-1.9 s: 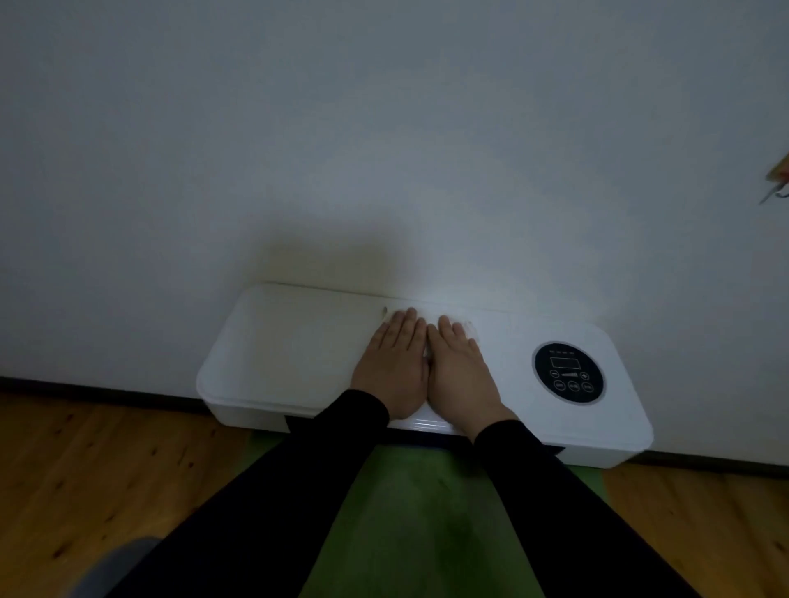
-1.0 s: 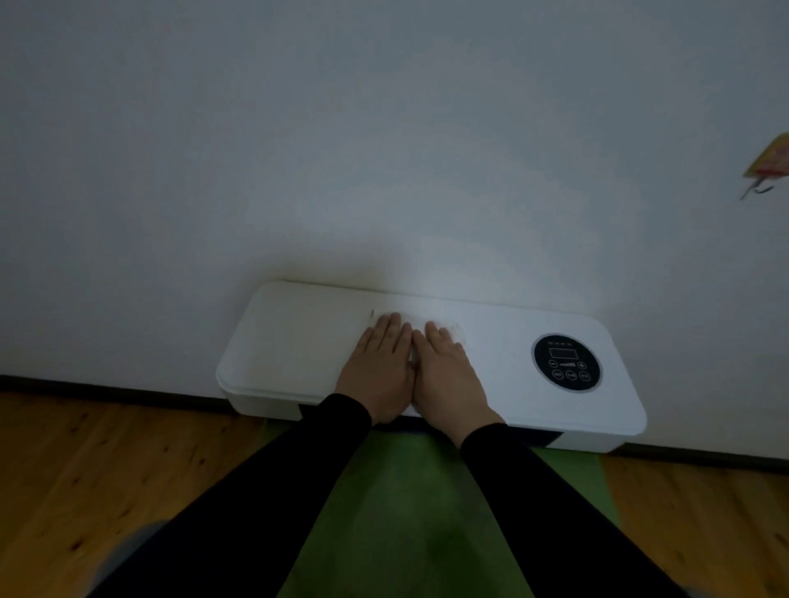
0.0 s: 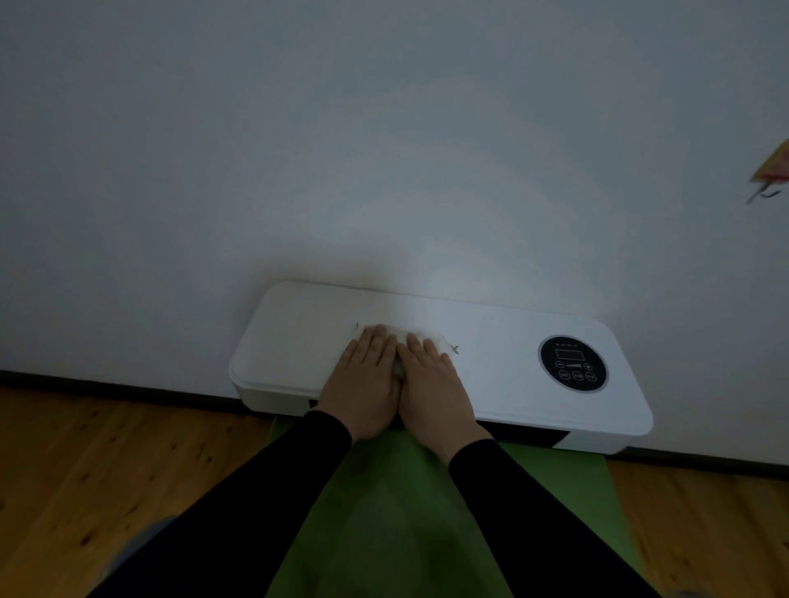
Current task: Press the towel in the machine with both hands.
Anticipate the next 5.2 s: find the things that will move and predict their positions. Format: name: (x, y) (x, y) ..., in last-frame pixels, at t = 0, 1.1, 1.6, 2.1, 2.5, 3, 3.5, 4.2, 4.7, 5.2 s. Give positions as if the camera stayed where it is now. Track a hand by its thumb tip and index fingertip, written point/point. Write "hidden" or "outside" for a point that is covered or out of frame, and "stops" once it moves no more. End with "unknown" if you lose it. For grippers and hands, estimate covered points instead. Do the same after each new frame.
folded white towel: (399, 360) (396, 318) (393, 326) (375, 358) (368, 363) (369, 351) (369, 323) (365, 316) (349, 349) (336, 359)
left hand: (399, 371)/(392, 331) (393, 325)/(388, 293) (389, 332)/(384, 300) (372, 367)/(368, 331) (366, 373)/(361, 337) (365, 359)/(361, 323) (364, 331)/(361, 299) (361, 326)/(358, 294) (346, 362)/(342, 325) (333, 370)/(331, 333)
right hand: (407, 377)/(402, 333) (402, 330)/(398, 297) (401, 340)/(396, 306) (381, 380)/(380, 336) (375, 381)/(372, 341) (371, 369)/(371, 328) (373, 339)/(371, 304) (373, 333)/(369, 299) (353, 377)/(352, 329) (344, 376)/(341, 336)

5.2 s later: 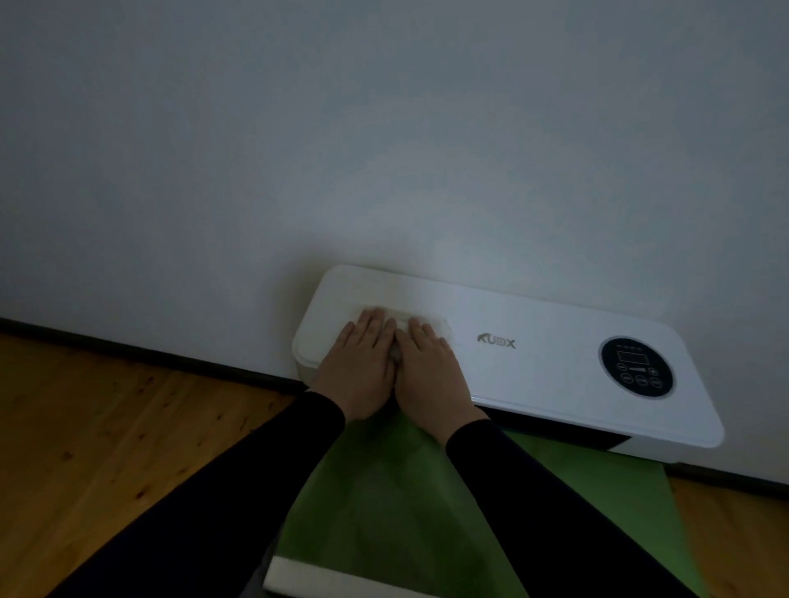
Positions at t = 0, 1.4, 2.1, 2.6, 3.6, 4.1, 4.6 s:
folded white towel: (396, 343) (393, 298) (364, 334) (361, 333) (370, 293) (369, 292) (349, 317)
left hand: (394, 353)/(390, 317) (389, 307)/(388, 274) (360, 344)/(361, 309) (357, 342)/(357, 306) (366, 301)/(366, 268) (364, 301)/(365, 268) (345, 329)/(346, 295)
right hand: (403, 360)/(400, 321) (399, 312)/(399, 279) (369, 355)/(370, 313) (365, 351)/(365, 311) (374, 306)/(374, 275) (373, 307)/(373, 274) (350, 339)/(355, 299)

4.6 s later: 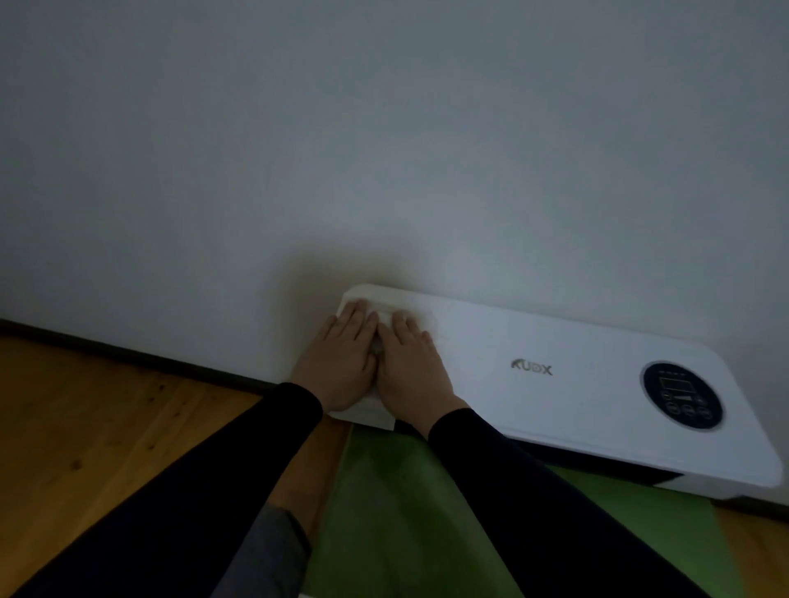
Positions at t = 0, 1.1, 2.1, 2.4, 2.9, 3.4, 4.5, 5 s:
folded white towel: (378, 335) (364, 345) (371, 338) (376, 328) (379, 314) (385, 304) (404, 359) (412, 341)
left hand: (376, 349)/(374, 312) (358, 360)/(353, 318) (370, 346)/(365, 310) (371, 337)/(369, 301) (376, 324)/(371, 289) (381, 314)/(378, 280) (401, 373)/(400, 332) (410, 361)/(410, 316)
right hand: (379, 358)/(384, 316) (359, 377)/(367, 326) (370, 361)/(374, 319) (368, 351)/(378, 307) (382, 330)/(382, 297) (389, 318)/(389, 286) (407, 385)/(408, 335) (414, 366)/(419, 319)

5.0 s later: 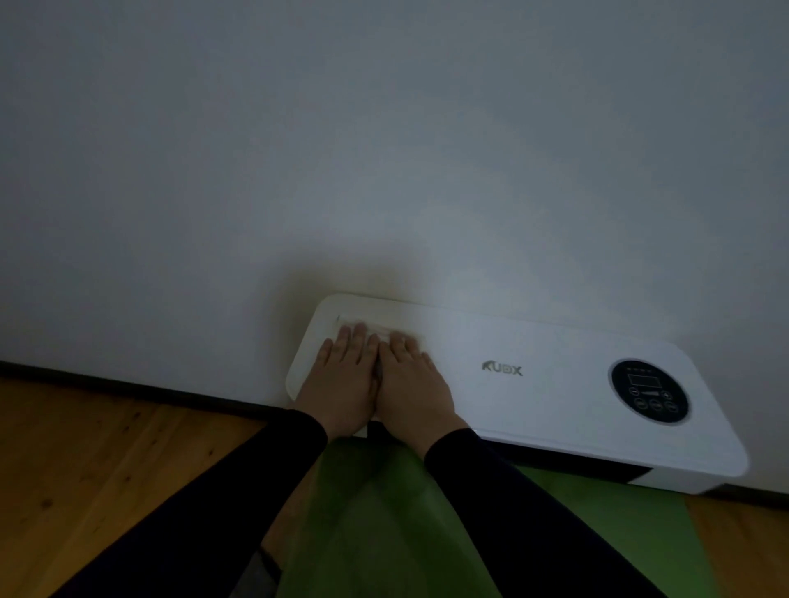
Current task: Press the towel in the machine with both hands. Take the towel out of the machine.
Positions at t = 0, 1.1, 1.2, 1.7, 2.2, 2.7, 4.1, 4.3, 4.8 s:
folded white towel: (377, 355) (398, 327) (403, 332) (429, 377) (476, 394) (486, 367) (484, 343) (488, 343) (513, 339)
left hand: (376, 375)/(374, 330) (399, 339)/(393, 306) (401, 347)/(396, 312) (431, 390)/(424, 350) (477, 410)/(468, 366) (489, 381)/(479, 341) (464, 345)/(451, 313) (466, 335)/(460, 316) (463, 323)/(467, 295)
right hand: (380, 381)/(383, 332) (404, 341)/(404, 312) (407, 347)/(407, 317) (442, 399)/(433, 356) (486, 413)/(481, 369) (496, 386)/(492, 346) (520, 346)/(511, 327) (524, 350)/(515, 325) (558, 349)/(568, 311)

